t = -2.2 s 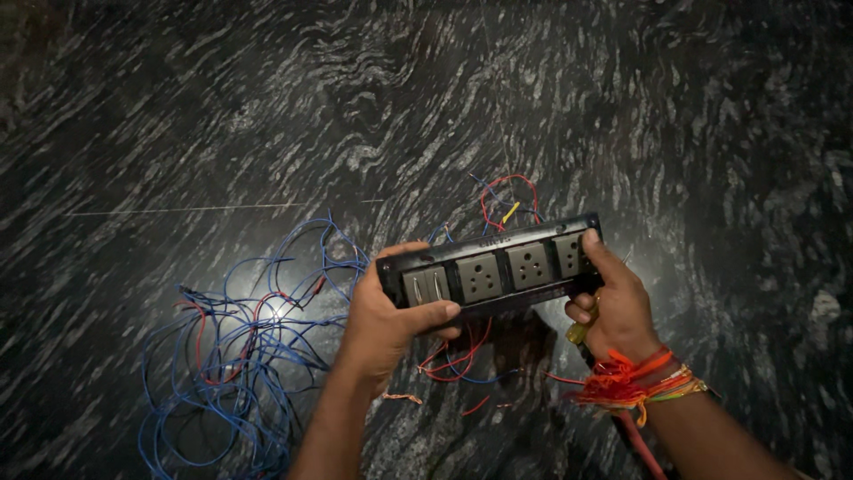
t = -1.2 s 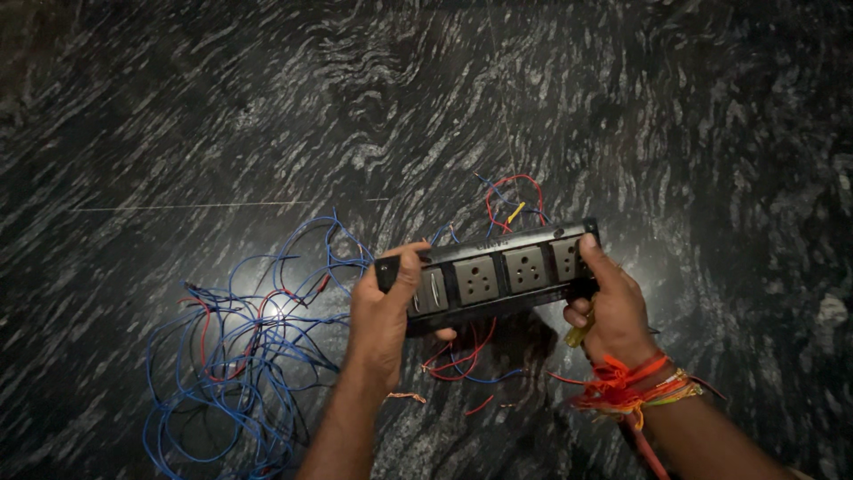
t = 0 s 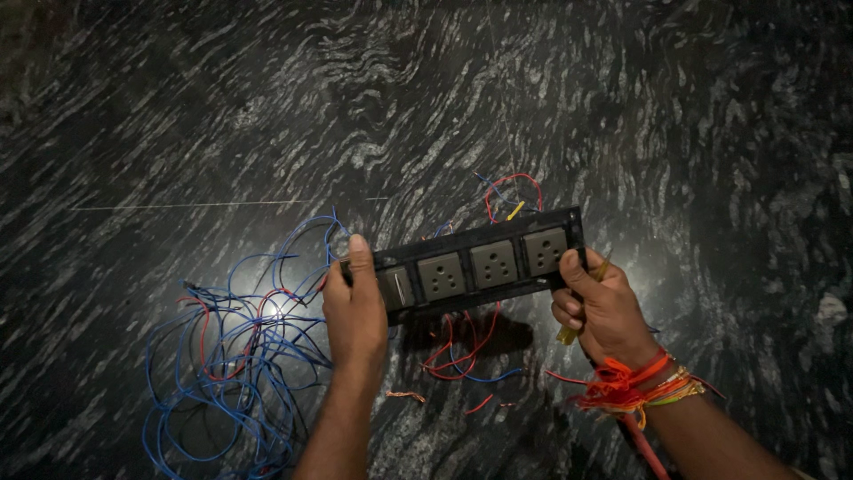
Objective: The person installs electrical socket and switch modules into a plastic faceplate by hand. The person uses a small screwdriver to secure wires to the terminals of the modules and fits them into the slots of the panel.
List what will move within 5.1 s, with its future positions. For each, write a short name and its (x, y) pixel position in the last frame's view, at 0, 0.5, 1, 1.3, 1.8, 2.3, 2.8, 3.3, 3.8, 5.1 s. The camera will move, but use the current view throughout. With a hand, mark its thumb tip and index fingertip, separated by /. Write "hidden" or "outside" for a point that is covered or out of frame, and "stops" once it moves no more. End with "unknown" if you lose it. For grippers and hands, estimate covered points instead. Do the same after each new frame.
black plastic faceplate: (464, 269) (461, 283) (438, 332) (453, 333) (458, 334) (465, 282) (460, 287) (463, 302) (462, 302) (463, 281)
small yellow screwdriver: (576, 317) (564, 322) (564, 328) (565, 331) (565, 335) (576, 323) (581, 313) (590, 337) (587, 341) (590, 312)
grey socket module: (441, 276) (457, 289) hidden hidden hidden (491, 279) (485, 283) (490, 296) (492, 298) (492, 280)
left hand: (355, 240)/(373, 267) (306, 246)/(343, 259) (406, 253)/(421, 247) (462, 289)/(472, 291) (460, 305)/(455, 297) (360, 245)/(378, 275) (348, 252)/(372, 271) (352, 270)/(372, 288) (327, 272)/(366, 284) (333, 260)/(335, 261)
right hand: (573, 252)/(558, 265) (551, 294)/(546, 278) (529, 388)/(503, 399) (533, 286)/(523, 285) (533, 274)/(520, 293) (571, 250)/(553, 266) (569, 253)/(550, 273) (570, 263)/(549, 283) (586, 264)/(547, 287) (551, 288)/(544, 272)

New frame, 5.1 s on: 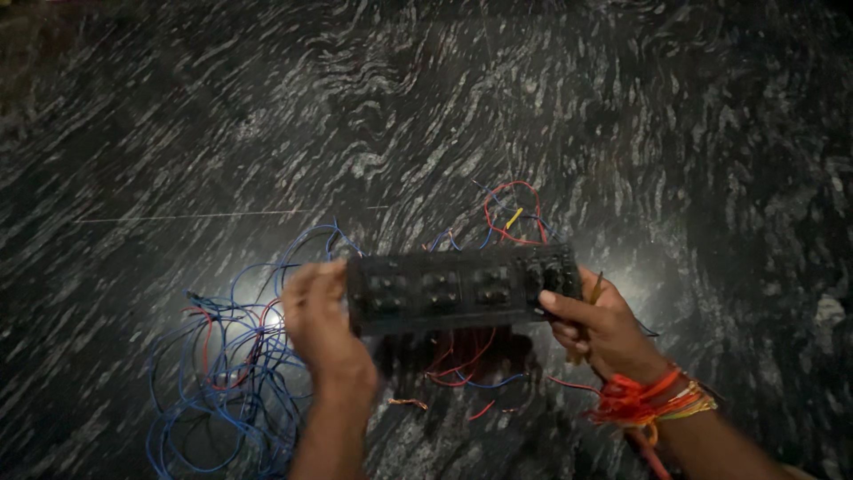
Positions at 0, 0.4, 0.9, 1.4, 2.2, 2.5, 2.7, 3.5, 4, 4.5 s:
black plastic faceplate: (462, 288) (466, 300) (433, 277) (481, 294) (443, 317) (454, 325) (455, 323) (466, 345) (482, 363) (455, 322)
small yellow screwdriver: (586, 317) (574, 329) (560, 342) (545, 356) (517, 342) (482, 326) (487, 319) (519, 336) (517, 348) (498, 336)
grey socket module: (490, 287) (469, 299) (427, 294) (464, 297) (441, 316) (450, 327) (451, 327) (466, 348) (481, 365) (456, 322)
grey switch module: hidden (471, 345) (447, 323) (426, 306) (410, 325) hidden hidden hidden hidden (424, 322)
grey switch module: hidden (472, 364) (436, 335) (406, 312) (391, 310) hidden hidden hidden hidden hidden
left hand: (336, 268)/(338, 268) (469, 311)/(475, 288) (426, 339)/(433, 291) (402, 274)/(404, 276) (419, 308)/(411, 308) (430, 316)/(422, 313) (432, 315)/(422, 317) (447, 348)/(437, 331) (456, 370)/(449, 339) (416, 285)/(415, 316)
right hand: (548, 295)/(541, 279) (499, 391)/(488, 346) (503, 352)/(495, 321) (526, 301)/(529, 318) (506, 360)/(487, 323) (497, 347)/(480, 319) (501, 340)/(491, 318) (514, 353)/(508, 338) (521, 335)/(534, 342) (488, 366)/(468, 327)

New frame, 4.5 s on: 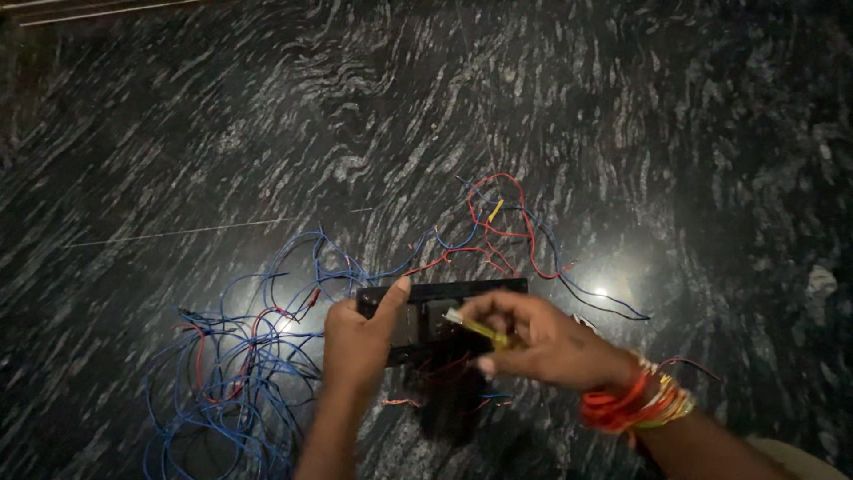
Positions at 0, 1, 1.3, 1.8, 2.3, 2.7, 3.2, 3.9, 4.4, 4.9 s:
black plastic faceplate: (443, 320) (462, 331) (465, 335) (465, 331) (463, 333) (463, 332) (461, 324) (459, 314) (442, 309) (450, 313)
small yellow screwdriver: (485, 332) (471, 341) (474, 349) (477, 334) (466, 341) (463, 333) (487, 324) (512, 325) (456, 397) (485, 347)
grey socket module: (444, 320) (460, 335) (464, 339) (466, 334) (456, 337) (455, 338) (462, 327) (470, 314) (446, 411) (438, 421)
grey switch module: (412, 323) (429, 333) (432, 339) (430, 334) (427, 336) (428, 335) (432, 331) (437, 325) (411, 320) (422, 321)
left hand: (401, 287)/(402, 317) (424, 293)/(419, 323) (431, 297)/(422, 329) (425, 291)/(418, 327) (422, 292)/(414, 328) (421, 293)/(412, 328) (423, 290)/(417, 321) (423, 288)/(419, 322) (401, 283)/(394, 316) (389, 274)/(407, 321)
right hand: (475, 363)/(456, 324) (459, 365)/(464, 319) (459, 368)/(467, 324) (458, 361)/(469, 316) (457, 373)/(444, 309) (458, 366)/(448, 315) (450, 344)/(481, 322) (466, 322)/(486, 310) (456, 440)/(468, 403) (476, 357)/(466, 337)

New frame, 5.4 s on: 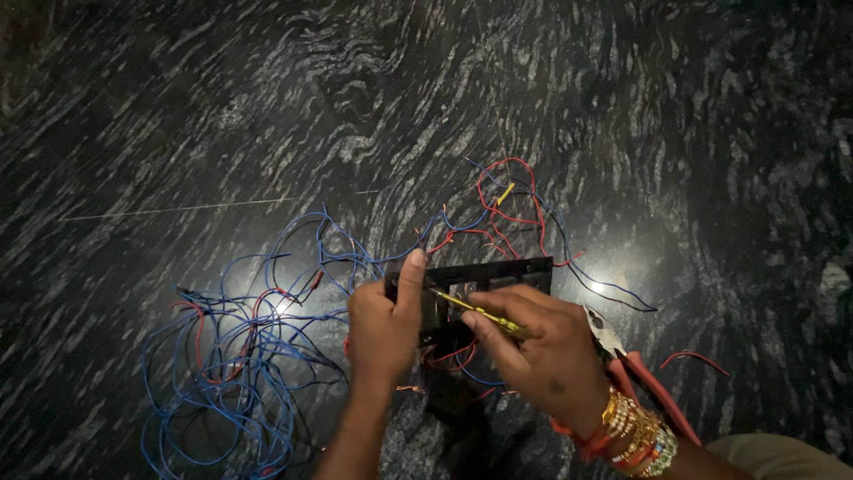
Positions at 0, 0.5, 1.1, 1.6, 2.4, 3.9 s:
black plastic faceplate: (467, 299) (485, 305) (484, 306) (482, 310) (497, 308) (510, 315)
small yellow screwdriver: (486, 315) (494, 324) (474, 315) (502, 319) (469, 325) (477, 321)
grey switch module: (439, 309) (446, 314) (454, 320) (445, 318) hidden hidden
left hand: (417, 256)/(422, 307) (449, 267)/(438, 300) (437, 261)/(430, 301) (417, 258)/(426, 315) (432, 268)/(435, 313) (442, 271)/(447, 310)
right hand: (470, 319)/(473, 297) (485, 328)/(490, 312) (476, 338)/(481, 320) (489, 321)/(489, 304) (471, 354)/(477, 334) (484, 343)/(495, 341)

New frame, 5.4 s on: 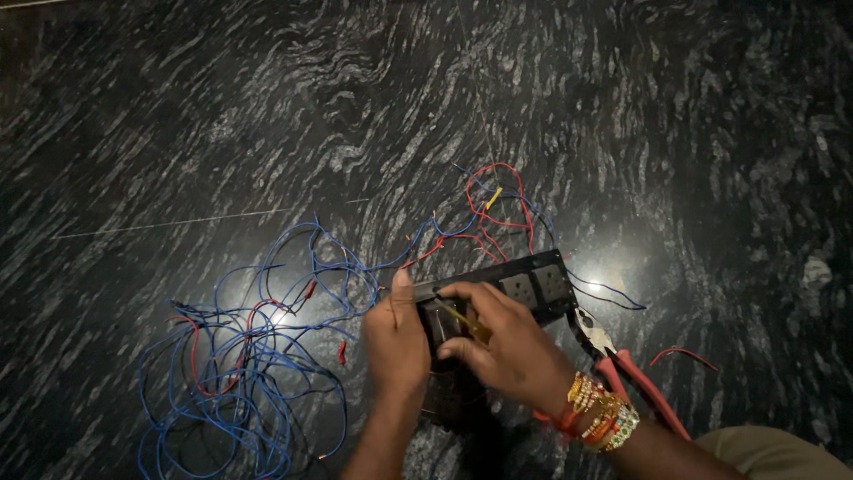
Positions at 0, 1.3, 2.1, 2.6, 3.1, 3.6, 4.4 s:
black plastic faceplate: (480, 304) (478, 306) (473, 302) (472, 299) (477, 325) (479, 312) (460, 303)
small yellow screwdriver: (467, 321) (487, 302) (495, 285) (495, 292) (479, 289) (477, 282) hidden
grey switch module: (450, 320) (469, 310) (474, 304) (470, 304) (481, 323) (477, 315) (465, 299)
left hand: (400, 277)/(424, 320) (399, 283)/(430, 311) (386, 278)/(406, 319) (384, 278)/(410, 318) (398, 282)/(429, 310) (394, 277)/(425, 303) (377, 273)/(409, 293)
right hand: (438, 351)/(445, 289) (462, 334)/(459, 290) (473, 326)/(482, 278) (469, 327)/(478, 279) (480, 347)/(471, 268) (475, 333)/(483, 277) (452, 404)/(439, 384)

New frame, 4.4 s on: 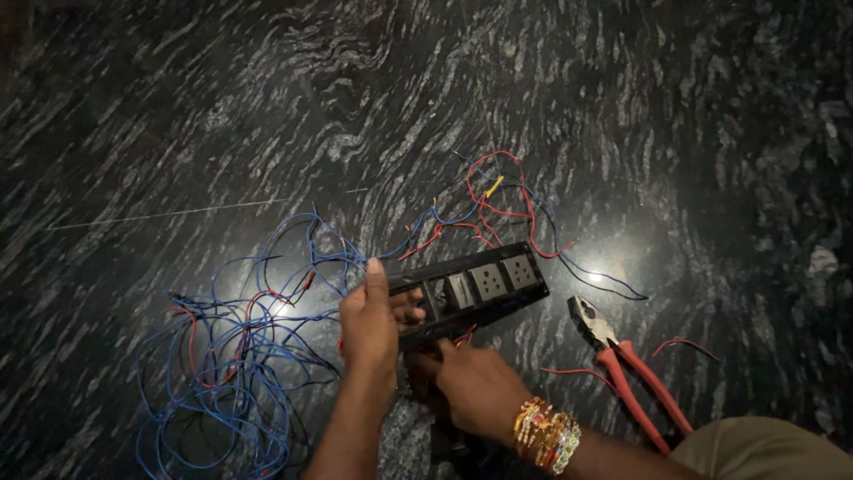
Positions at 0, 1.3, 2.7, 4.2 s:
black plastic faceplate: (456, 293) (463, 278) (460, 304) (440, 268)
small yellow screwdriver: hidden (473, 285) (474, 271) (566, 251)
grey switch module: (461, 289) (468, 281) (466, 304) (436, 270)
grey switch module: hidden (449, 289) (452, 305) (418, 277)
left hand: (372, 264)/(405, 284) (382, 263)/(417, 283) (380, 264)/(410, 297) (368, 255)/(373, 261)
right hand: (449, 394)/(436, 375) (447, 311)/(465, 287) (442, 332)/(461, 259) (542, 236)/(543, 244)

